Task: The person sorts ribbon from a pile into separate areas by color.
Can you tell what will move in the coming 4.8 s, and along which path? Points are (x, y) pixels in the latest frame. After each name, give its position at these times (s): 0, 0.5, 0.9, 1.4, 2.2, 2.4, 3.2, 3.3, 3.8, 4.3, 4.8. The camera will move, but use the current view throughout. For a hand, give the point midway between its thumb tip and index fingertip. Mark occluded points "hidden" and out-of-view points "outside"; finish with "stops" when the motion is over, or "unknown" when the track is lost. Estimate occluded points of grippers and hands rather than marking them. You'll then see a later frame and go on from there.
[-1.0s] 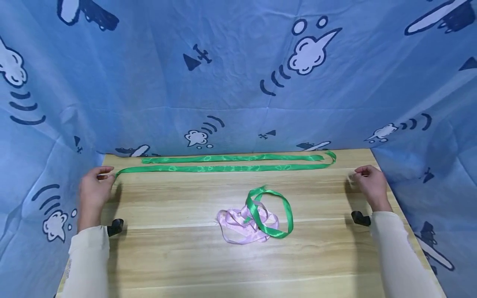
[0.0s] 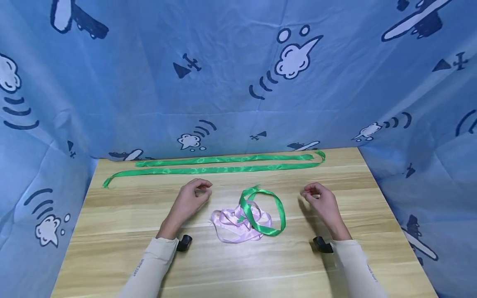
green satin ribbon: (279, 204) (279, 204) (279, 208) (277, 208) (271, 199) (269, 198) (264, 193) (264, 193) (259, 192) (253, 194) (247, 193)
left hand: (219, 188) (253, 190) (266, 190) (265, 193) (259, 200) (255, 201) (227, 197) (224, 197) (207, 196) (190, 197) (173, 195)
right hand: (312, 191) (293, 194) (284, 194) (283, 197) (287, 196) (287, 194) (300, 187) (303, 187) (313, 185) (323, 185) (328, 184)

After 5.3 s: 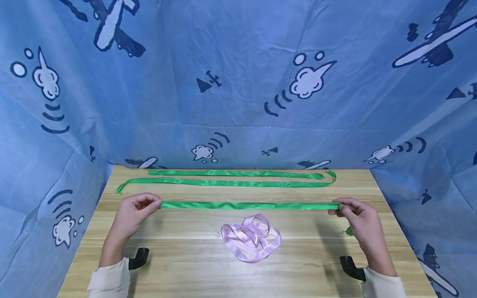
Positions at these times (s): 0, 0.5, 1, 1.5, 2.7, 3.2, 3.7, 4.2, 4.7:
green satin ribbon: (251, 206) (247, 204) (243, 204) (241, 202) (240, 198) (238, 195) (237, 190) stops
left hand: (170, 202) (161, 201) (156, 198) (150, 197) (147, 192) (152, 188) (157, 184) (163, 182) (165, 183)
right hand: (344, 201) (346, 201) (345, 200) (346, 199) (351, 195) (342, 192) (333, 190) (328, 190) (326, 191)

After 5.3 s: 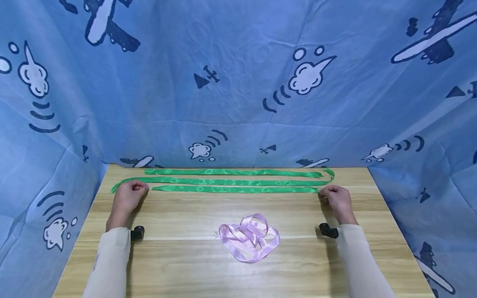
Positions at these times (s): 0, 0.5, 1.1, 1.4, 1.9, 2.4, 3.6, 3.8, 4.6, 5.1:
pink satin ribbon: (250, 240) (250, 240) (250, 240) (250, 240) (250, 240) (254, 230) (254, 230) (255, 229) (263, 207) (258, 206)
left hand: (156, 186) (148, 194) (192, 208) (222, 212) (253, 216) (261, 220) (255, 218) (251, 215) (224, 202) (202, 199)
right hand: (329, 191) (334, 197) (319, 212) (302, 213) (278, 217) (269, 220) (271, 219) (273, 216) (287, 205) (294, 205)

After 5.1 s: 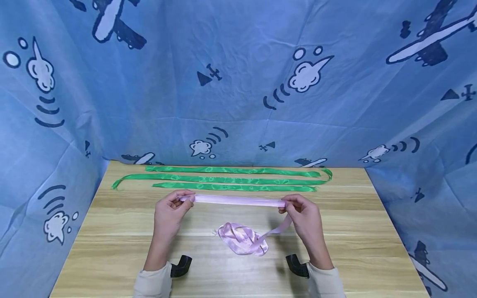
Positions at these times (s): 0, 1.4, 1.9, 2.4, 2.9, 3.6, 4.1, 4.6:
pink satin ribbon: (257, 202) (249, 201) (245, 201) (241, 199) (237, 200) (236, 203) (234, 199) (234, 200)
left hand: (202, 196) (171, 195) (165, 193) (157, 191) (148, 189) (142, 189) (139, 189) (138, 191)
right hand: (292, 202) (305, 200) (307, 202) (301, 200) (298, 206) (304, 207) (311, 201) (315, 202)

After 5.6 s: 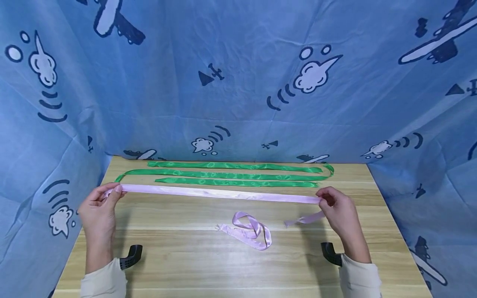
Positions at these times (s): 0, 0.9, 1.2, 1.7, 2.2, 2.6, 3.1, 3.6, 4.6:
left hand: (129, 183) (111, 183) (105, 184) (100, 185) (101, 184) (109, 183) (123, 184) (129, 186) (135, 189)
right hand: (328, 197) (342, 198) (348, 198) (358, 200) (359, 196) (357, 194) (350, 196) (346, 199) (340, 197)

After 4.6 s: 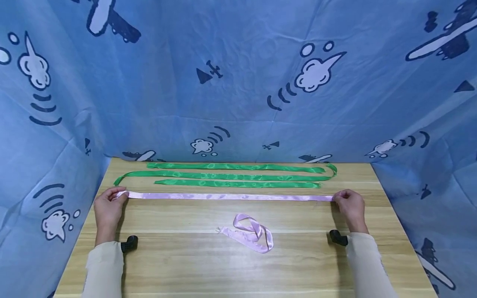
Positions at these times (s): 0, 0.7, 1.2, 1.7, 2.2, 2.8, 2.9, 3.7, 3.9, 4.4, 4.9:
pink satin ribbon: (249, 234) (249, 234) (249, 234) (249, 234) (249, 234) (244, 224) (244, 225) (247, 221) (247, 216) (247, 208) (244, 204)
left hand: (134, 191) (115, 190) (150, 192) (206, 202) (234, 209) (249, 215) (249, 217) (248, 220) (247, 220) (241, 212) (228, 206)
right hand: (344, 198) (358, 197) (338, 198) (300, 204) (271, 212) (258, 218) (258, 219) (262, 212) (265, 210) (274, 206) (282, 206)

